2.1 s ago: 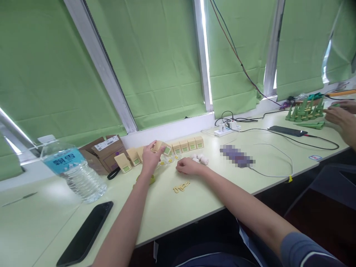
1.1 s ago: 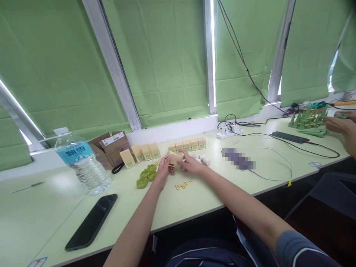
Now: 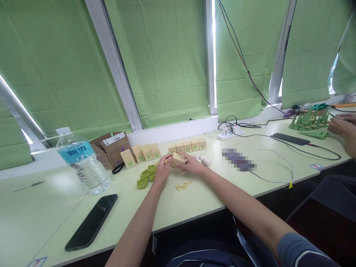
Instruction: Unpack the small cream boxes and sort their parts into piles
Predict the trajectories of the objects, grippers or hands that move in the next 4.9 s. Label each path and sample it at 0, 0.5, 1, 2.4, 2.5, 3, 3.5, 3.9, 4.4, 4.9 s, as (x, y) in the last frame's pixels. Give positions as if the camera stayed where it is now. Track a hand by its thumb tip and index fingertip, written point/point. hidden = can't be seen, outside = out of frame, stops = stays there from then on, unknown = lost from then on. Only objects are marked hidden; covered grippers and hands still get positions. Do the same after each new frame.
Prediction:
left hand: (172, 157)/(173, 155) (173, 159)/(174, 158) (174, 161)/(175, 159) (175, 166)/(176, 161) (171, 163)/(174, 159) (162, 155)/(165, 152) (180, 162)/(180, 153) (177, 161)/(175, 155) (180, 164)/(177, 156) (181, 166)/(177, 159)
right hand: (177, 165)/(176, 152) (177, 162)/(178, 155) (179, 170)/(177, 159) (180, 171)/(177, 161) (179, 171)/(177, 160) (177, 168)/(177, 158) (178, 162)/(180, 156) (179, 161)/(177, 156) (181, 154)/(180, 158) (185, 156)/(179, 160)

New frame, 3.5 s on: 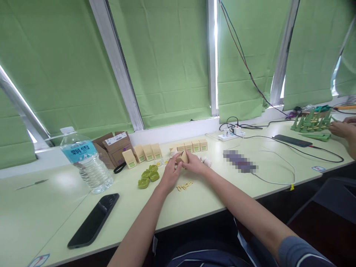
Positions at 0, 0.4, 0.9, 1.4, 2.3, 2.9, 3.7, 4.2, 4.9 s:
green plastic cup: hidden hidden hidden hidden hidden (183, 152) (185, 174) hidden hidden
right hand: (180, 163)/(181, 156) (180, 161)/(178, 156) (183, 154)/(181, 158) (186, 156)/(180, 160) (182, 156)/(180, 158) (188, 148)/(187, 150) (182, 167)/(180, 167) (183, 162)/(181, 164) (187, 155)/(185, 156)

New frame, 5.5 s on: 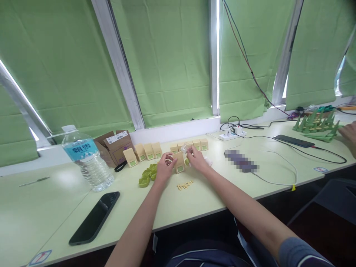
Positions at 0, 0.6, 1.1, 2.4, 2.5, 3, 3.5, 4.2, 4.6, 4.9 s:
small cream box with green label: (179, 162) (162, 146) (160, 147) (166, 148) stops
green plastic cup: hidden (187, 161) (186, 162) (184, 170) (183, 170) (184, 170) (190, 153) stops
clear plastic lid with yellow center: (185, 150) (185, 149) (184, 150) (177, 158) (177, 158) (174, 161) (181, 154) hidden hidden hidden
left hand: (177, 158)/(173, 155) (159, 146)/(158, 141) (161, 144)/(161, 139) (173, 157)/(170, 156) (173, 156)/(168, 155) (176, 158)/(175, 160) (181, 152)/(180, 153) (187, 155)/(189, 152) (182, 155)/(187, 151) (181, 156)/(187, 152)
right hand: (189, 154)/(187, 153) (189, 153)/(187, 153) (187, 155)/(185, 154) (183, 163)/(176, 153) (182, 163)/(175, 154) (183, 163)/(179, 155) (194, 147)/(191, 151) stops

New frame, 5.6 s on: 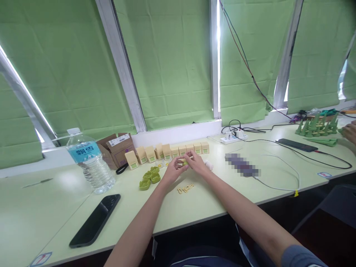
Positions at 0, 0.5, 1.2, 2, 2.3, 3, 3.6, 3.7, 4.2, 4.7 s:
small white toy egg: hidden hidden (182, 164) (183, 164) (183, 165) (182, 165) (182, 166) (182, 165) (183, 161) (198, 149)
left hand: (188, 166)/(184, 158) (181, 162)/(178, 155) (179, 162)/(180, 160) (179, 163)/(183, 166) (180, 162)/(183, 166) (179, 162)/(181, 160) (179, 164)/(184, 161) (179, 163)/(184, 162) (180, 159)/(182, 158) (176, 159)/(179, 159)
right hand: (185, 156)/(185, 156) (180, 162)/(179, 159) (179, 166)/(176, 161) (182, 168)/(181, 166) (182, 168)/(182, 166) (180, 167)/(177, 162) (182, 168)/(181, 165) (182, 168)/(181, 165) (182, 163)/(183, 160) (197, 149)/(196, 145)

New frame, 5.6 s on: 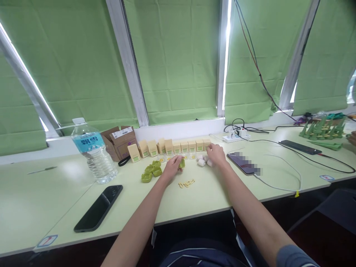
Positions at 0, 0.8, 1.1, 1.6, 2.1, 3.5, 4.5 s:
green plastic cup: (181, 163) (185, 156) (184, 157) (183, 158) (181, 160) (175, 157) (175, 157)
small yellow plastic clip: hidden hidden hidden hidden hidden (186, 160) (181, 175)
left hand: (182, 156)/(185, 158) (182, 157)/(182, 157) (181, 161)/(181, 157) (180, 161)/(182, 161) (180, 163)/(182, 162) (178, 162)/(177, 153) (178, 158)/(177, 157)
right hand: (208, 149)/(208, 149) (188, 155)/(185, 156) (188, 157)/(183, 156) (185, 159)/(183, 159) (184, 160)/(181, 159) (186, 159)/(186, 161) (184, 173)/(180, 175)

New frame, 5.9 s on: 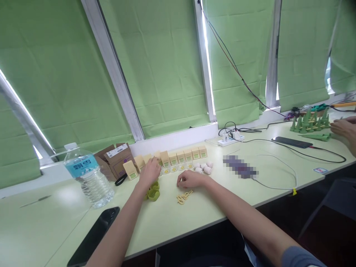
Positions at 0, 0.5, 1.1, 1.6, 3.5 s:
left hand: (159, 166)/(159, 161) (154, 156)/(156, 152) (155, 156)/(156, 154) (149, 158)/(151, 155) unknown

